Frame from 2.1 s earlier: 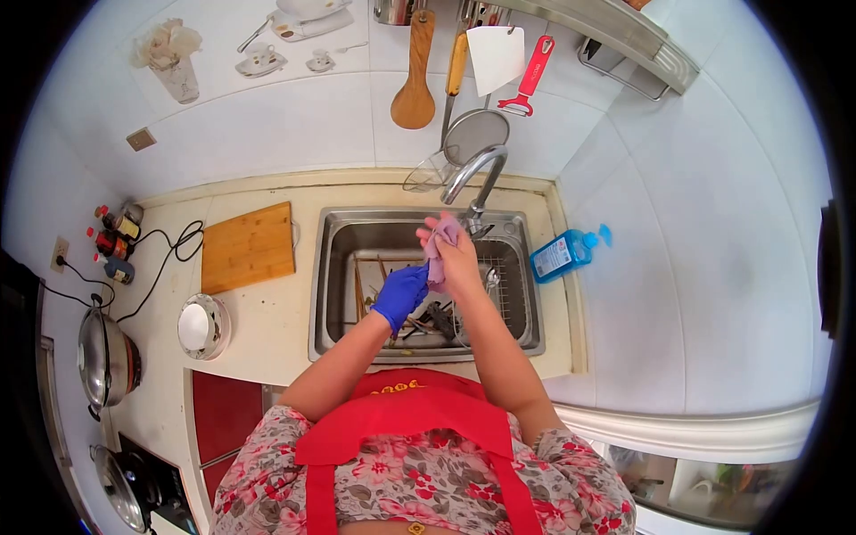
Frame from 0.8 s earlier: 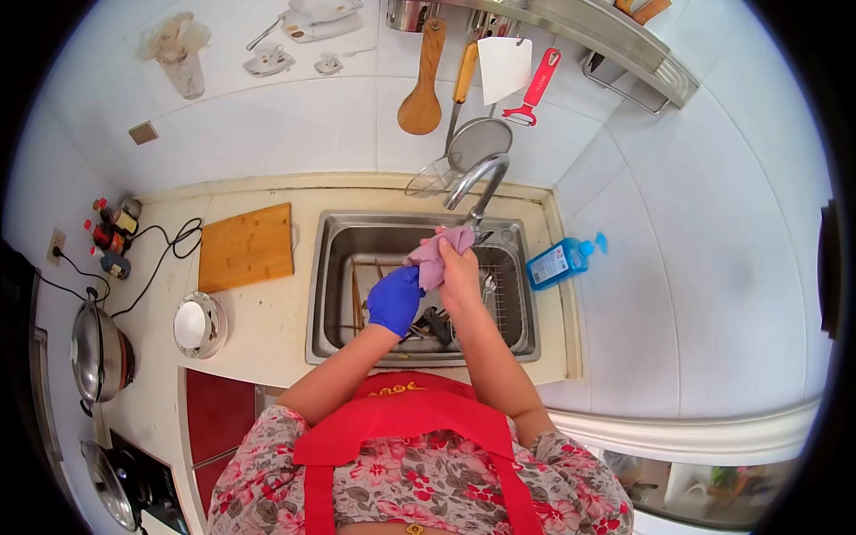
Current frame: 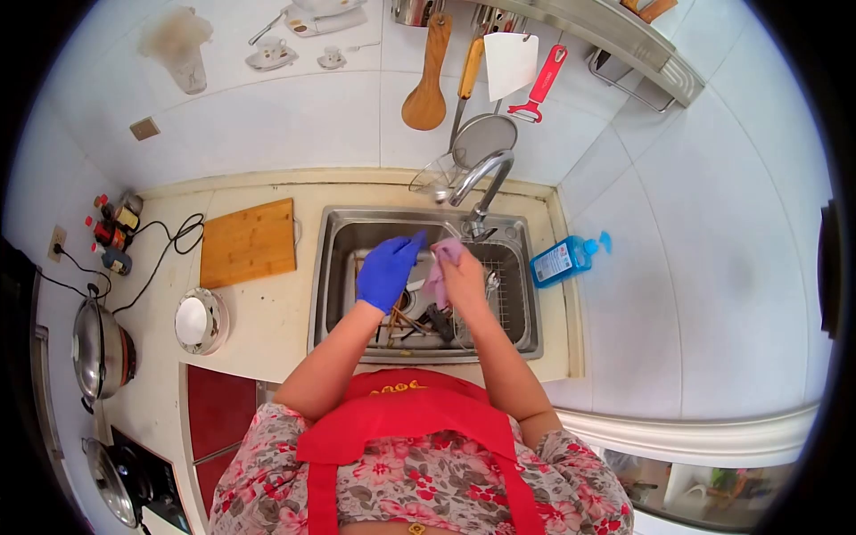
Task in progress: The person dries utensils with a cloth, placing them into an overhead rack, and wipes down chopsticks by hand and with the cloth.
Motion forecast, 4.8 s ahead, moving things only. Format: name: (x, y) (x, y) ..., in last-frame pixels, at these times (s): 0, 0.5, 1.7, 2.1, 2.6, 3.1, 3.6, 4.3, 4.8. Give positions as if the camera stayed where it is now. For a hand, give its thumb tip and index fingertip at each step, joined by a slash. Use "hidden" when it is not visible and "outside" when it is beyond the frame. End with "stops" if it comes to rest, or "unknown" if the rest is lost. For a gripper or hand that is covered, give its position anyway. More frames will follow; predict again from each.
pink cloth: (441, 267) (435, 290) (462, 253) (445, 231) (471, 249) (724, 77) outside outside (526, 271)
long thin steel spoon: (445, 214) (401, 245) (423, 271) (431, 268) (442, 274) (666, 62) outside hidden hidden
left hand: (419, 254)/(418, 241) (392, 217)/(409, 241) (425, 253)/(431, 265) (432, 271)/(431, 286) (444, 277)/(445, 287) (421, 260)/(429, 283) (421, 264)/(430, 288) (426, 272)/(433, 294) (436, 269)/(439, 291)
right hand: (444, 254)/(438, 249) (439, 288)/(441, 279) (471, 238)/(461, 229) (453, 236)/(448, 223) (460, 235)/(455, 235) (758, 71)/(753, 69) outside outside (528, 249)/(524, 254)

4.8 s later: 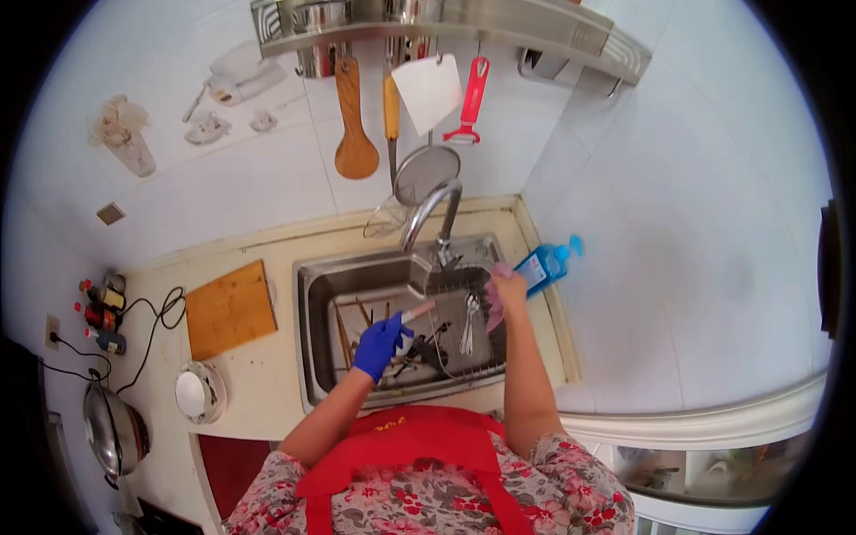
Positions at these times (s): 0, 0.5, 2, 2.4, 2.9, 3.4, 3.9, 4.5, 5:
pink cloth: (496, 294) (469, 336) (421, 332) (375, 307) (418, 300) (389, 294) (418, 273) (372, 281) (388, 305)
steel soup spoon: (468, 325) (469, 316) (366, 297) (376, 304) (390, 313) (381, 308) (371, 302) (365, 331) (399, 350)
left hand: (400, 317)/(409, 336) (396, 314)/(404, 332) (352, 315)/(356, 302) (374, 329)/(376, 322) (381, 327)/(379, 320) (387, 318)/(404, 325) (375, 312)/(393, 320) (377, 308)/(387, 312) (375, 313)/(377, 322)
right hand: (495, 272)/(491, 277) (467, 338)/(470, 337) (425, 328)/(426, 317) (384, 326)/(375, 309) (431, 284)/(421, 283) (404, 307)/(397, 296) (428, 274)/(432, 261) (377, 287)/(378, 281) (387, 308)/(387, 303)

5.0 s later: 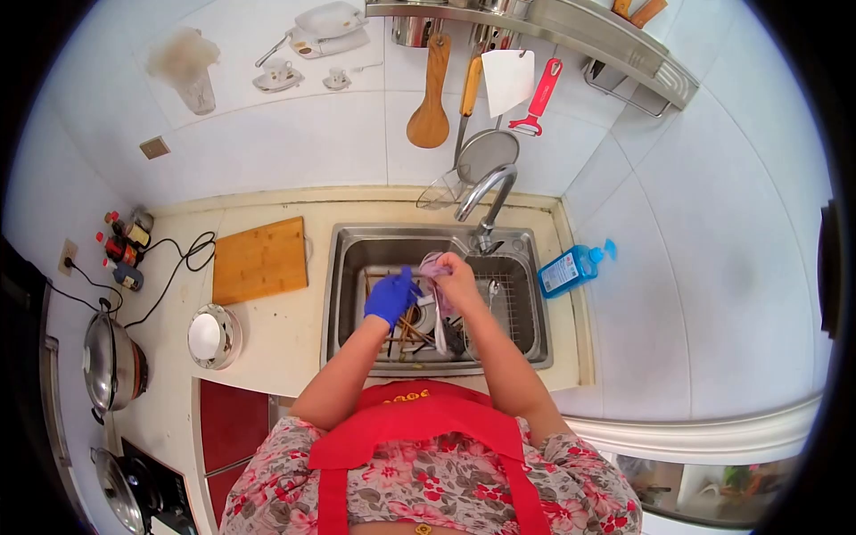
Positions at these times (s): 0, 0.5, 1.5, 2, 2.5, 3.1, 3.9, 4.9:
pink cloth: (433, 270) (419, 293) (426, 312) (419, 307) (436, 296) (693, 105) (578, 7) (633, 94)
steel soup spoon: (439, 314) (425, 304) (403, 286) (393, 282) (425, 313) (698, 64) outside outside
left hand: (419, 277)/(417, 288) (407, 263)/(412, 272) (392, 287)/(384, 271) (370, 263)/(363, 264) (420, 292)/(424, 277) (401, 278)/(399, 265) (393, 291)/(400, 279) (415, 286)/(424, 276)
right hand: (432, 273)/(433, 268) (422, 283)/(424, 276) (428, 309)/(431, 300) (430, 308)/(431, 294) (438, 297)/(441, 287) (714, 105)/(715, 112) outside (634, 61)/(634, 53)

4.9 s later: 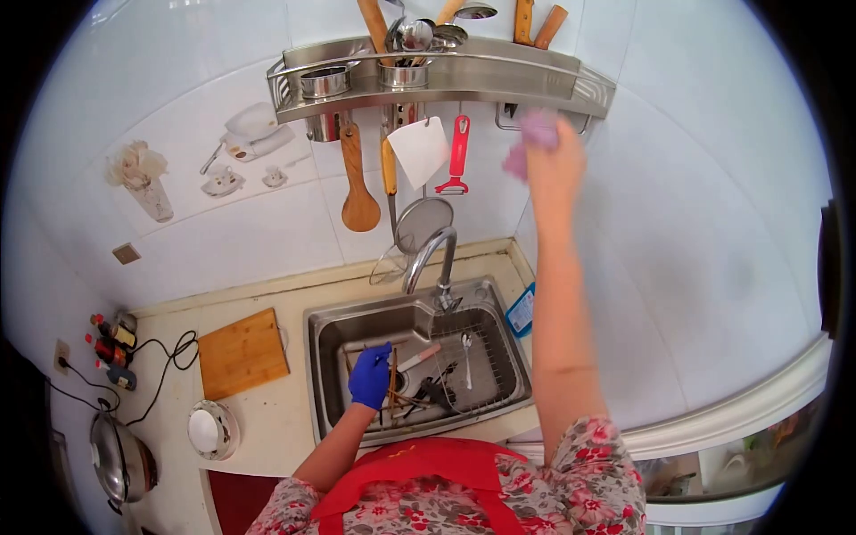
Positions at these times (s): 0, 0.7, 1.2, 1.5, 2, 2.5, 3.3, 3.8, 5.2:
pink cloth: (531, 140) (448, 28) (457, 49) (514, 123) (472, 372) (472, 373) (423, 390) (389, 337) (427, 335)
steel soup spoon: (416, 37) (419, 38) (421, 40) (427, 40) (436, 41) (444, 41) (444, 41) (444, 41) hidden
steel soup spoon: (467, 356) (467, 356) (467, 356) (467, 356) (467, 356) (468, 351) (395, 341) (389, 380) (399, 339)
left hand: (381, 361)/(388, 351) (351, 365)/(355, 355) (363, 364)/(367, 355) (367, 370)/(372, 362) (394, 361)/(391, 360) (383, 360)/(383, 360) (394, 350)/(403, 348) (397, 353)/(403, 357) (396, 353)/(396, 356)
right hand: (524, 106)/(524, 97) (435, 14)/(435, 12) (436, 29)/(448, 20) (504, 88)/(513, 83) (467, 367)/(473, 370) (471, 375)/(475, 376) (414, 378)/(413, 373) (393, 346)/(392, 326) (431, 323)/(423, 317)

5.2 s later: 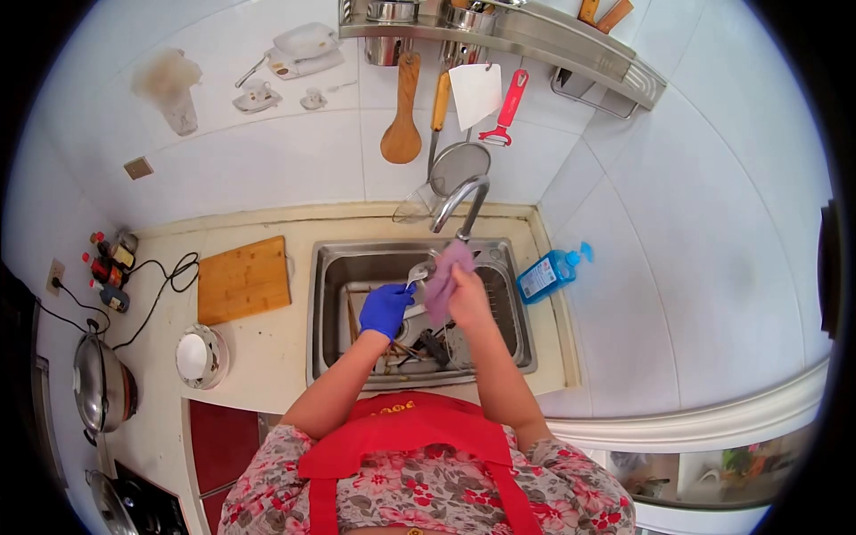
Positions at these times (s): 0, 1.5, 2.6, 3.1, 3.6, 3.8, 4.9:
pink cloth: (447, 277) (423, 285) outside outside (508, 42) (465, 227) (391, 327)
steel soup spoon: (415, 278) (402, 284) outside hidden hidden hidden hidden
bunch of wooden chopsticks: (399, 350) (399, 350) (399, 350) (399, 350) (399, 350) (399, 350) (388, 326)
left hand: (412, 290)/(410, 294) (387, 261)/(389, 271) (381, 278)/(385, 277) (366, 292)/(370, 287) (371, 303)/(374, 301) (353, 314)/(353, 307) (355, 346)/(354, 342)
right hand: (454, 265)/(446, 258) (415, 294)/(409, 289) outside outside (486, 43)/(493, 42) (451, 230)/(459, 221) (382, 334)/(394, 335)

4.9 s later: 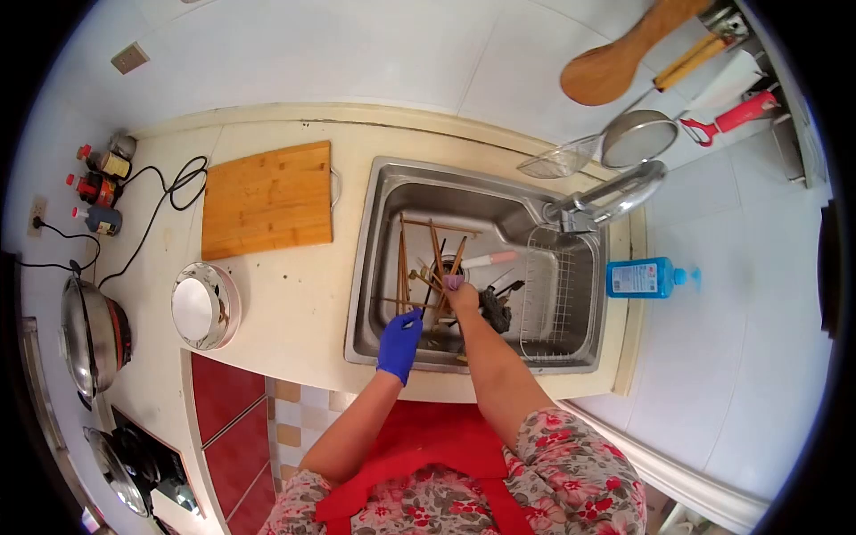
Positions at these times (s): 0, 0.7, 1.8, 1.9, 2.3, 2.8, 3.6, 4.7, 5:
pink cloth: (453, 282) (438, 273) (488, 295) (490, 293) (476, 282) (462, 320) (439, 313) (485, 367) (486, 311)
bunch of wooden chopsticks: (443, 273) (432, 270) (481, 273) (489, 265) (478, 257) (438, 294) (421, 312) (434, 300) (442, 284)
left hand: (418, 321)/(417, 311) (408, 314)/(410, 310) (458, 270)/(456, 279) (447, 265)/(453, 272) (465, 269)/(463, 265) (427, 230)/(425, 236) (421, 267)/(436, 278) (437, 274)/(443, 283) (452, 283)/(467, 291)
right hand: (441, 289)/(454, 292) (431, 283)/(442, 284) (473, 286)/(475, 279) (480, 278)/(482, 272) (463, 265)/(465, 261) (438, 309)/(438, 300) (423, 316)/(419, 320) (473, 358)/(472, 350) (473, 306)/(474, 298)

